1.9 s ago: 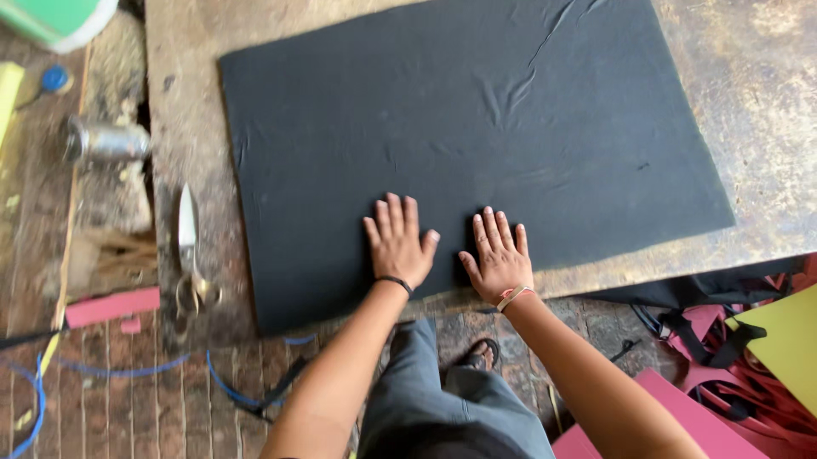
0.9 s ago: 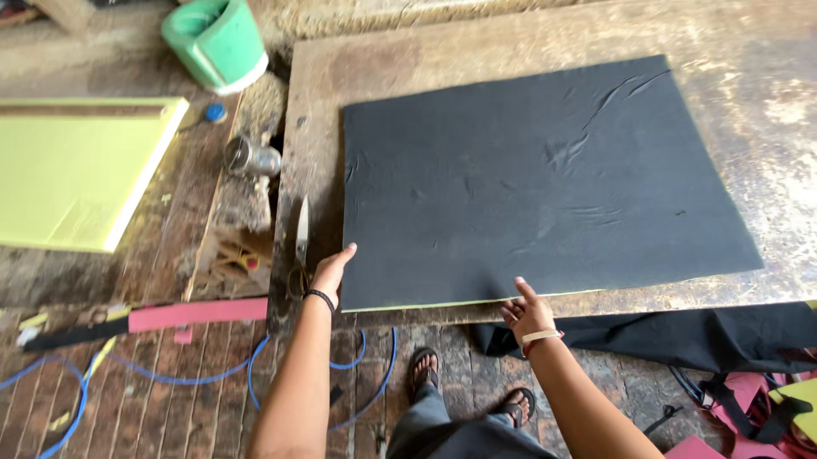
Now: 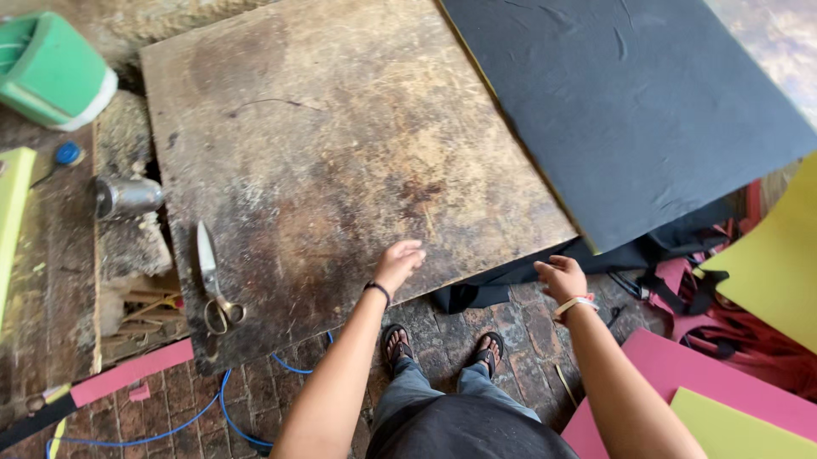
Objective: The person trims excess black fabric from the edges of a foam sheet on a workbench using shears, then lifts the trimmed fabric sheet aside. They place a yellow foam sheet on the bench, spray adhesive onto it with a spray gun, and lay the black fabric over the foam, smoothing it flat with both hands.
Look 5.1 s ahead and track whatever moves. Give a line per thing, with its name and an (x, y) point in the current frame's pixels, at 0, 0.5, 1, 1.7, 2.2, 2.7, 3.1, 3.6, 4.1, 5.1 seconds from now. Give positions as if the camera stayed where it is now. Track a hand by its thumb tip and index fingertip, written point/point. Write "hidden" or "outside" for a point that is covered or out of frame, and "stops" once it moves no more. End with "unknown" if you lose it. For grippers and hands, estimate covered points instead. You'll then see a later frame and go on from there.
black fabric-covered foam sheet: (619, 83) (640, 70) (651, 183) (492, 161) (475, 157) stops
large metal shears: (212, 283) (212, 283) (212, 283) (212, 283) (212, 283) (211, 267) (268, 268) (485, 237) (634, 244) (624, 227)
left hand: (427, 248)/(426, 239) (458, 259)/(461, 254) (472, 152)/(477, 159) (457, 258)/(448, 248) (416, 270)/(421, 271) (241, 280)/(201, 269) (282, 282)/(276, 278) (493, 266)/(492, 234) (529, 263)/(529, 264) (524, 259)/(525, 262)
right hand: (531, 256)/(545, 250) (616, 195)/(600, 203) (730, 344)/(720, 327) (700, 191)/(698, 199) (499, 271)/(494, 275) (404, 276)/(403, 278) (437, 302)/(434, 302) (496, 292)/(489, 281) (669, 264)/(674, 260) (653, 242)/(667, 233)

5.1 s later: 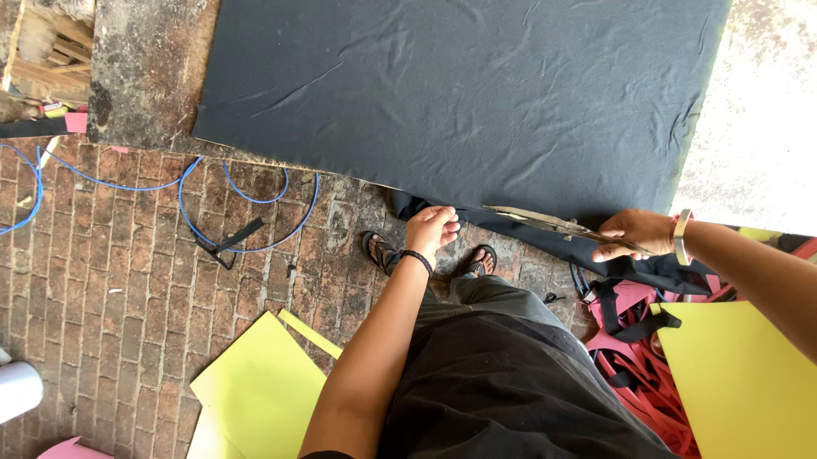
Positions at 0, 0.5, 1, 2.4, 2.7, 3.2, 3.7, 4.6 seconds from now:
large metal shears: (568, 228) (550, 222) (549, 221) (480, 201) (466, 203) (331, 202) (245, 174) (83, 1)
small trimmed scrap strip: hidden hidden (505, 218) (452, 210) (441, 221) (290, 242) (197, 218) (150, 155)
left hand: (453, 206)/(453, 210) (453, 203)/(458, 205) (458, 202)/(459, 207) (452, 207)/(452, 210) (432, 218)/(433, 222) (266, 230)/(276, 238) (195, 219)/(199, 213) (150, 160)/(153, 160)
right hand: (587, 259)/(611, 260) (570, 247)/(597, 251) (570, 247)/(599, 247) (504, 227)/(528, 229) (494, 228)/(513, 232) (370, 228)/(389, 239) (295, 202)/(313, 218) (151, 84)/(159, 72)

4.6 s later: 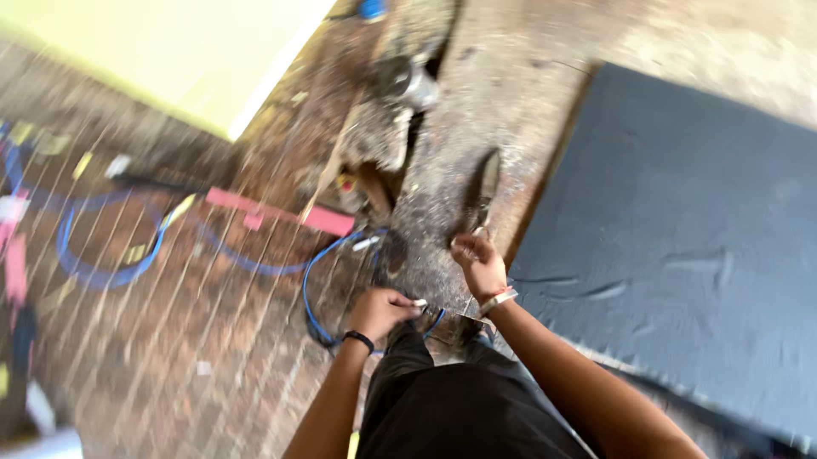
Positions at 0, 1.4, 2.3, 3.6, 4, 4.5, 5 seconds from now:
black fabric-covered foam sheet: (696, 242) (717, 297) outside outside stops
large metal shears: (485, 204) (465, 224) stops
left hand: (416, 309)/(411, 305) (578, 380)/(571, 373) outside outside outside outside outside
right hand: (454, 248)/(458, 236) outside outside outside outside outside outside

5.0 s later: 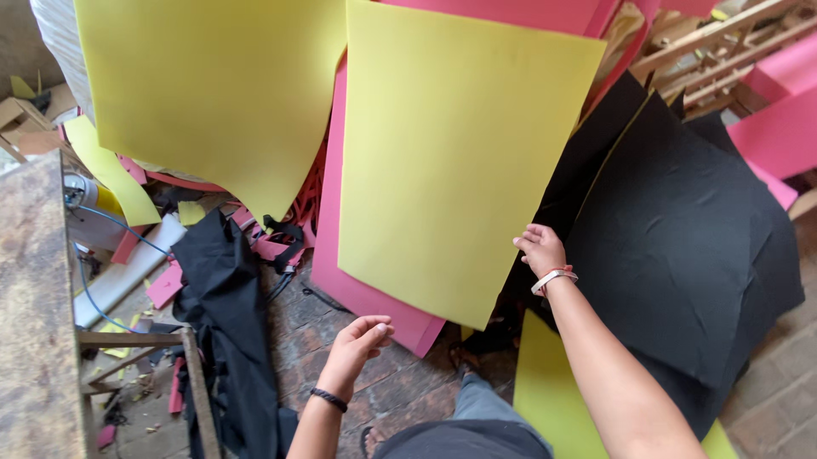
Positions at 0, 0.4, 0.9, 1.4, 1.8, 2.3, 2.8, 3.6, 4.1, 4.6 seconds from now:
yellow foam sheet: (453, 159) (458, 139) (292, 132) outside outside outside outside outside outside outside
left hand: (382, 326)/(389, 321) (396, 306)/(402, 303) (384, 285)/(328, 268) (62, 417)/(61, 401) outside outside outside outside outside outside
right hand: (515, 236)/(527, 224) (523, 167)/(548, 150) (305, 216)/(287, 186) outside outside outside (27, 388)/(34, 382) (44, 368)/(55, 368) (36, 368)/(46, 363) (52, 365)/(61, 361)

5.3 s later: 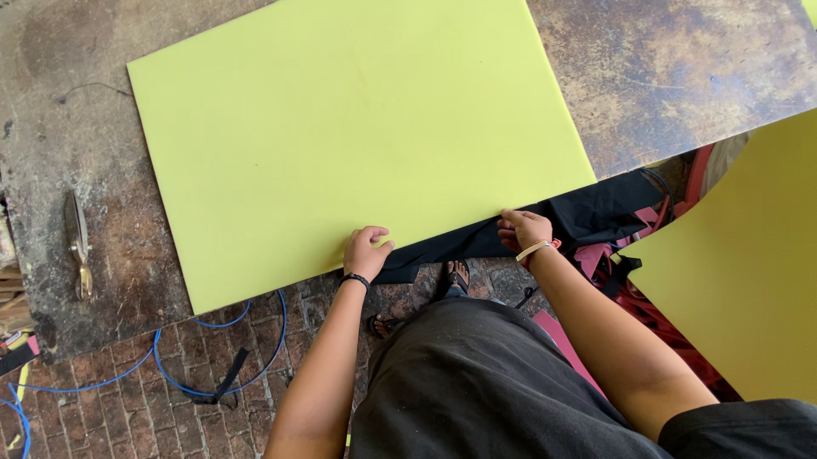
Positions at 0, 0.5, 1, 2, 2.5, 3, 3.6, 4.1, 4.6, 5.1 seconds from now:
left hand: (393, 241)/(387, 232) (388, 241)/(386, 233) (332, 257)/(326, 249) (265, 171)/(262, 170) (273, 186)/(277, 199) (335, 236)/(334, 235) (226, 321)/(236, 315) (128, 422)/(136, 416) (90, 419)/(93, 421) (2, 375)/(14, 388)
right hand: (501, 203)/(501, 210) (519, 208)/(521, 219) (396, 232)/(393, 238) (340, 230)/(349, 250) (368, 240)/(365, 240) (427, 209)/(429, 213) (299, 247)/(313, 258) (177, 339)/(193, 352) (120, 367)/(124, 362) (16, 243)/(28, 214)

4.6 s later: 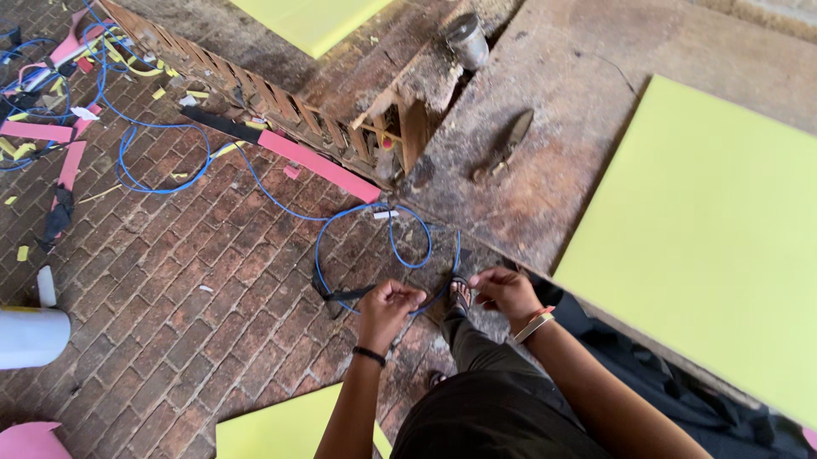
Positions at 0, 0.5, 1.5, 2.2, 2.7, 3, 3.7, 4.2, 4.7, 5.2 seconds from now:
metal spray gun: (467, 42) (467, 42) (450, 31) (443, 45) (669, 172) outside outside outside outside outside
blue air hose: (319, 246) (319, 246) (319, 246) (319, 246) (381, 205) (539, 313) (603, 274) (666, 309) outside outside
left hand: (420, 296)/(414, 296) (387, 200)/(378, 214) (411, 184)/(411, 188) (405, 157)/(399, 161) (535, 230)/(531, 230) (493, 302)/(486, 305) (507, 292)/(496, 300) (534, 299)/(524, 309) (672, 348)/(653, 352) (764, 397)/(742, 397)
right hand: (471, 283)/(469, 279) (455, 124)/(471, 112) (434, 51)/(455, 20) (415, 41)/(451, 14) (526, 197)/(578, 183) (694, 260)/(727, 252) (753, 136)/(757, 140) outside outside outside

